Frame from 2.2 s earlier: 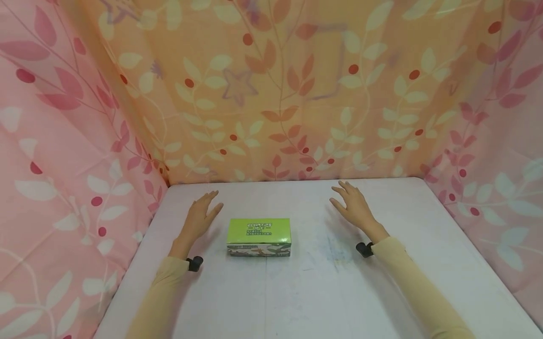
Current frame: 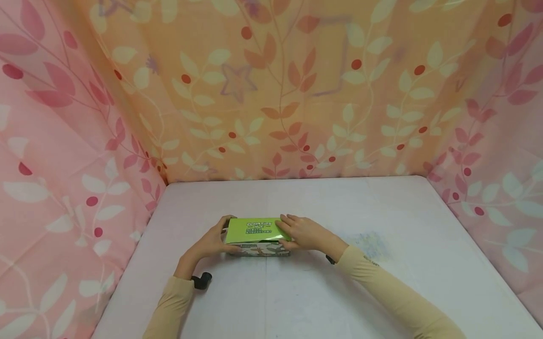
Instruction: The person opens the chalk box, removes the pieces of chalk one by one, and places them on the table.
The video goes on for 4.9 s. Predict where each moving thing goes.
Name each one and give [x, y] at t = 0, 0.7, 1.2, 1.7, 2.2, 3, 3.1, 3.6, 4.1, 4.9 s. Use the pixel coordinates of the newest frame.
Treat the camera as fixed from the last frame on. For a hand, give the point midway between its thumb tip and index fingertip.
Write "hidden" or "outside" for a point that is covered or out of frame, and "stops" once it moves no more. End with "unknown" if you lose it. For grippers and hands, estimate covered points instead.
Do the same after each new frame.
left hand: [237, 235] [237, 236] [236, 233] [236, 234] [236, 234] [236, 235] [236, 233] [234, 227] [236, 228] [226, 226]
right hand: [277, 233] [277, 226] [282, 206] [282, 203] [285, 205] [287, 210] [288, 208] [291, 210] [275, 228] [290, 226]

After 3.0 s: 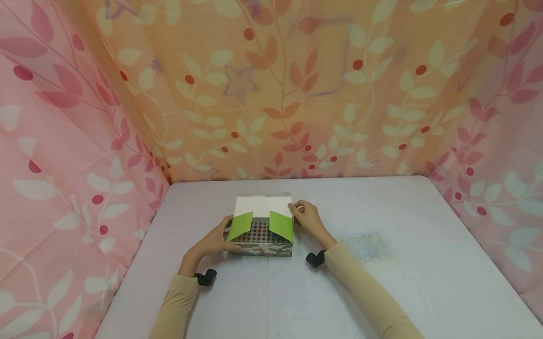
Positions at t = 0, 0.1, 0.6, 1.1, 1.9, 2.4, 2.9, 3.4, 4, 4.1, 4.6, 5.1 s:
left hand: [238, 233] [238, 232] [236, 226] [238, 227] [229, 225] [222, 230] [221, 231] [209, 220] [254, 222] [257, 224] [256, 228] [254, 232]
right hand: [289, 209] [290, 208] [292, 209] [276, 227] [291, 225] [301, 226] [302, 232] [307, 218] [286, 217] [284, 217] [283, 221] [283, 225]

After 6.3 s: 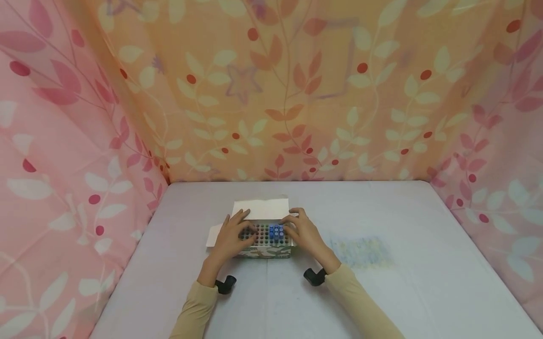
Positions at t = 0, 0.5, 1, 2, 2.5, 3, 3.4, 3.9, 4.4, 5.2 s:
blue chalk stick: hidden hidden [272, 228] [272, 222] [279, 217] [298, 224] [316, 228] [329, 238] [327, 250] [327, 252]
right hand: [281, 227] [277, 225] [271, 227] [271, 220] [282, 208] [299, 211] [315, 214] [327, 226] [324, 238] [326, 241]

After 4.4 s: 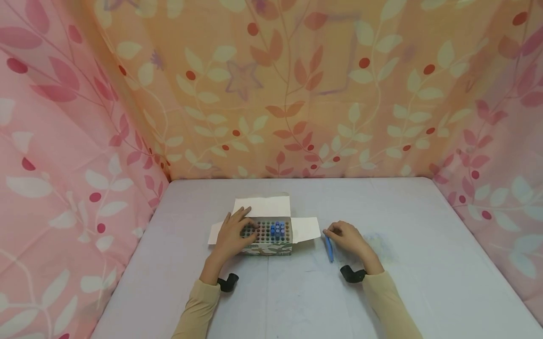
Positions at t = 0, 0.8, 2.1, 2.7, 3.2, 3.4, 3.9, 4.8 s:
blue chalk stick: hidden hidden hidden hidden [273, 228] [273, 227] [273, 225] [286, 217]
right hand: [326, 236] [328, 239] [299, 215] [272, 226] [270, 228] [270, 228] [271, 223] [288, 208]

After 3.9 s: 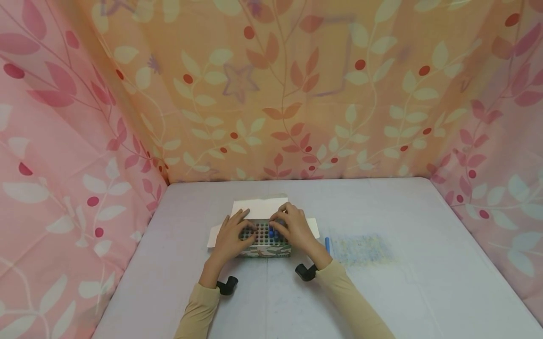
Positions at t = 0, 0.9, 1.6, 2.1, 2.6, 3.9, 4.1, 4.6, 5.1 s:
blue chalk stick: [271, 227] [284, 218] [309, 219] [327, 226] [336, 240] [335, 251] stops
right hand: [269, 225] [286, 210] [313, 208] [329, 214] [336, 227] [333, 239] [333, 240] [332, 239] [330, 230]

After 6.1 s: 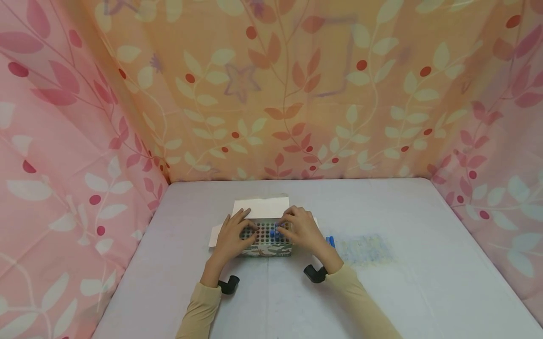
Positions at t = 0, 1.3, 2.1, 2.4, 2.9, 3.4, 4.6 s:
blue chalk stick: hidden [273, 232] [273, 228] [275, 228] [290, 223] [313, 221] [342, 232]
right hand: [277, 229] [270, 233] [270, 227] [274, 223] [293, 216] [317, 213] [344, 221]

